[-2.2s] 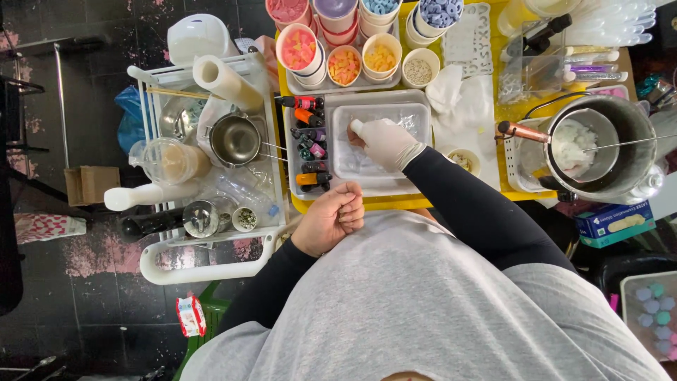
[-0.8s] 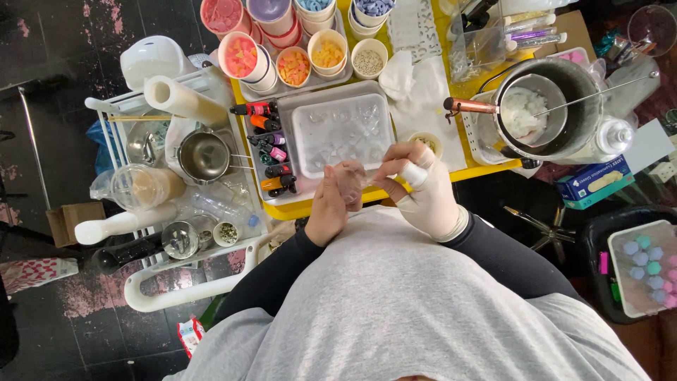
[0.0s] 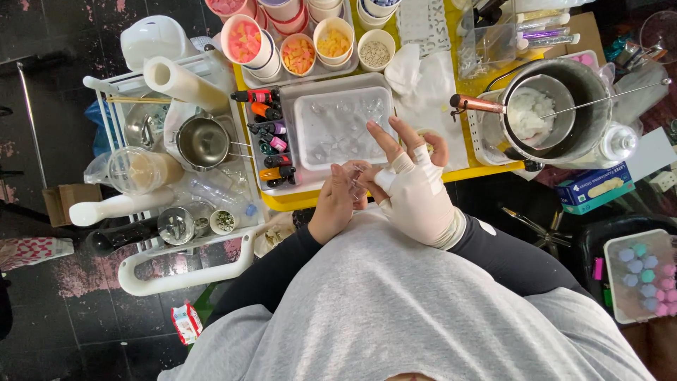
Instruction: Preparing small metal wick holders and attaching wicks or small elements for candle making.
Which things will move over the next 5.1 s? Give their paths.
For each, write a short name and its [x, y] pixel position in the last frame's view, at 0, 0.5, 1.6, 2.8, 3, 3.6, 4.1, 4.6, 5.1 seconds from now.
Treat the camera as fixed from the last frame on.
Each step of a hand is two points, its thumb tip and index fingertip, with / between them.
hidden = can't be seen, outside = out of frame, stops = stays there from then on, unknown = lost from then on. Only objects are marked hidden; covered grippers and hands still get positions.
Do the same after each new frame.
clear plastic tealight cup: [357, 181] [357, 181] [355, 180] [344, 167] [346, 170] [337, 130] hidden hidden hidden
pale yellow wax scraps: hidden hidden hidden hidden hidden hidden [304, 213] [315, 199] [343, 207]
left hand: [333, 164]/[370, 168] [332, 164]/[372, 170] [333, 164]/[369, 171] [323, 148]/[357, 161] [322, 151]/[355, 164] [300, 176]/[321, 190] [276, 179]/[304, 191] [276, 174]/[321, 162] [300, 183]/[345, 160]
right hand: [366, 184]/[369, 174] [367, 180]/[366, 176] [363, 180]/[363, 174] [358, 197]/[354, 190] [359, 191]/[358, 171] [335, 148]/[330, 108] [320, 147]/[319, 117] [337, 159]/[339, 150] [349, 216]/[342, 196]

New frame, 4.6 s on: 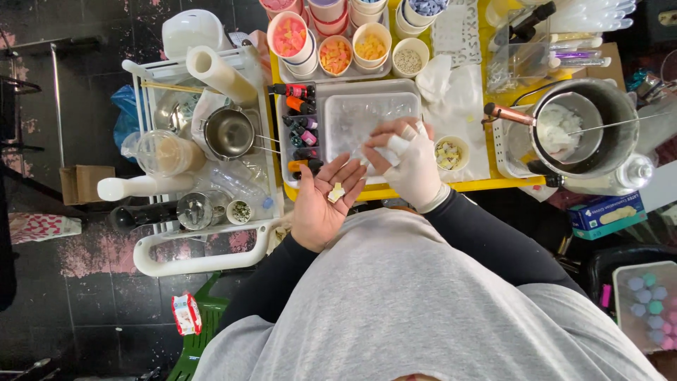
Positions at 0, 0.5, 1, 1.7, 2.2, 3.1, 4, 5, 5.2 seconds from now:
pale yellow wax scraps: [336, 193] [366, 203] [383, 215] hidden hidden hidden hidden [340, 201] [343, 194]
left hand: [301, 164]/[347, 157] [326, 175]/[372, 157] [346, 184]/[389, 168] [350, 187]/[360, 204] [354, 172]/[353, 196] [373, 160]/[369, 182] [382, 196]/[402, 202] [330, 191]/[334, 193] [333, 186]/[337, 188]
right hand: [367, 154]/[370, 145] [372, 211]/[367, 191] [387, 229]/[380, 207] [390, 204]/[396, 197] [443, 112]/[444, 113] [460, 121]/[466, 118] [405, 234]/[401, 228] [455, 191]/[455, 186] [459, 184]/[459, 179]

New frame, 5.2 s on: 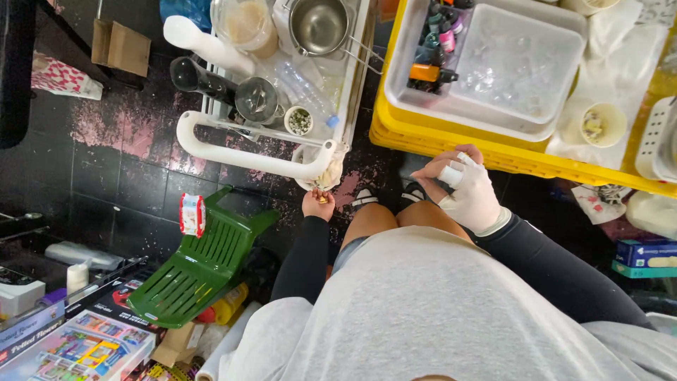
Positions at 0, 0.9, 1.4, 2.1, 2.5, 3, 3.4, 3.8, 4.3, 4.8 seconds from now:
left hand: [311, 190]/[315, 192] [321, 171]/[321, 167] [379, 199]/[385, 186] [316, 169]/[318, 158] [328, 159]/[332, 149] [341, 155]/[346, 145] [347, 157]/[353, 146] [350, 155]/[358, 145] stops
right hand: [421, 182]/[420, 178] [448, 153]/[451, 151] [465, 151]/[472, 151] [452, 83]/[455, 79] [418, 75]/[417, 78] [444, 82]/[437, 85] [442, 82]/[443, 80] [434, 87]/[436, 83] [442, 87]/[444, 82] [455, 80]/[457, 80]

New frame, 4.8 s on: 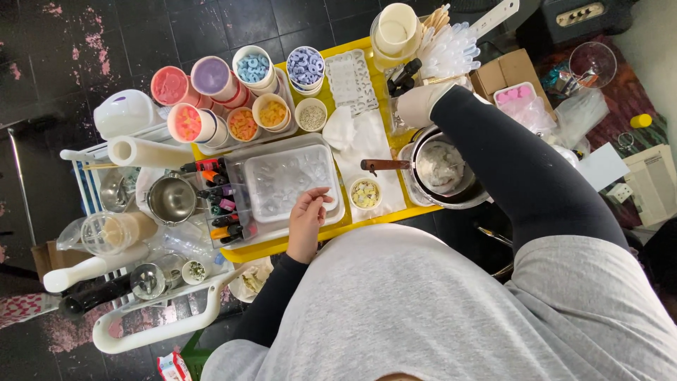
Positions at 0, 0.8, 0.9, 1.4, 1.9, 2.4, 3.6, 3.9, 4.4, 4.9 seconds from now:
paper cup of pale yellow pieces: [365, 194] [365, 194] [365, 194] [365, 194] [374, 195] [340, 158] [317, 108] stops
small wax saucepan with wooden handle: [442, 166] [442, 166] [442, 166] [442, 166] [442, 166] [442, 166] [442, 166] [456, 164] [447, 160] [442, 159]
long thin metal stirrer: [422, 170] [422, 170] [422, 170] [422, 170] [422, 170] [422, 170] [488, 153] [490, 152] [476, 169] [447, 164]
bunch of small metal wick holders: hidden [392, 118] [377, 134] [371, 158] hidden hidden hidden hidden [366, 165] [366, 165]
left hand: [320, 199]/[328, 189] [321, 203]/[328, 194] [321, 202]/[328, 193] [318, 206]/[324, 196] [376, 203]/[369, 179] [356, 168]/[333, 136] [388, 180]/[366, 150] [385, 165]/[377, 153] [383, 126]/[379, 118] [387, 116]/[382, 99]
right hand: [412, 119]/[415, 118] [414, 122]/[394, 117] [403, 141]/[383, 136] [380, 144]/[373, 158] [390, 145]/[387, 139] [403, 186]/[406, 177] [515, 138]/[534, 137] [514, 139]/[516, 126] [506, 171]/[496, 171] [457, 163]/[451, 158]

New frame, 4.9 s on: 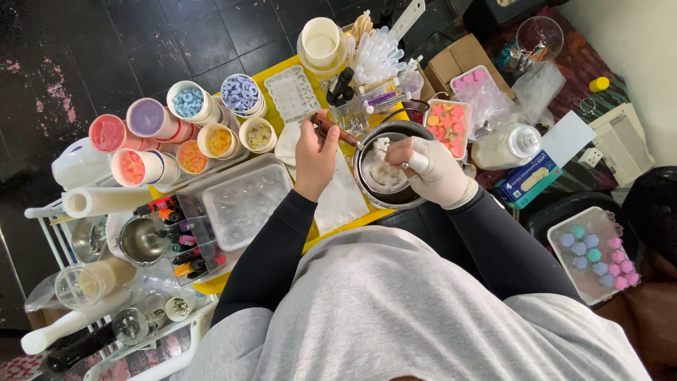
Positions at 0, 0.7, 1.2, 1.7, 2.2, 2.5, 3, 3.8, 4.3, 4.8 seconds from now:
long thin metal stirrer: [398, 166] [414, 168] [393, 157] [407, 159] [407, 159] [413, 145] [424, 157] [410, 164] [400, 169] [421, 167]
single small metal wick holder: hidden hidden hidden hidden hidden hidden hidden hidden [319, 185] [323, 215]
left hand: [334, 129]/[326, 114] [336, 127]/[325, 111] [335, 125]/[323, 109] [335, 125]/[324, 107] [338, 124]/[324, 106] [340, 122]/[326, 102] [338, 123]/[328, 104] [325, 185]/[326, 182] [317, 188]/[315, 186] [318, 218]/[312, 213]
right hand: [403, 165]/[392, 163] [412, 165]/[419, 167] [402, 151]/[398, 155] [412, 156]/[414, 156] [419, 157]/[420, 154] [433, 142]/[434, 141] [451, 157]/[455, 157] [417, 175]/[425, 166] [396, 180]/[401, 173] [329, 229]/[326, 203]

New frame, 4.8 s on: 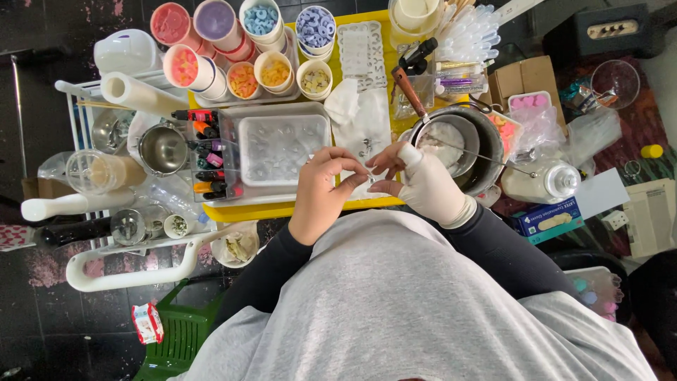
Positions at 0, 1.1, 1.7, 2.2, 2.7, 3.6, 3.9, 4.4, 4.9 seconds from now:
single small metal wick holder: [370, 176] [377, 195] [369, 193] [372, 183] [385, 183] [370, 180] stops
clear plastic tealight cup: hidden [316, 166] [323, 175] [334, 173] [357, 176] [365, 180] stops
left hand: [364, 177]/[360, 170] [325, 173]/[317, 169] [320, 172]/[316, 171] [326, 177]/[334, 155] [370, 188]/[351, 164] [382, 191]/[366, 171] [378, 191]/[362, 175] stops
right hand: [372, 191]/[378, 164] [384, 202]/[380, 194] [376, 198]/[374, 190] [380, 183]/[382, 177] [396, 190]/[400, 185] [376, 184]/[398, 192] [374, 187]/[394, 199] [373, 187]/[391, 196] [370, 188]/[389, 195]

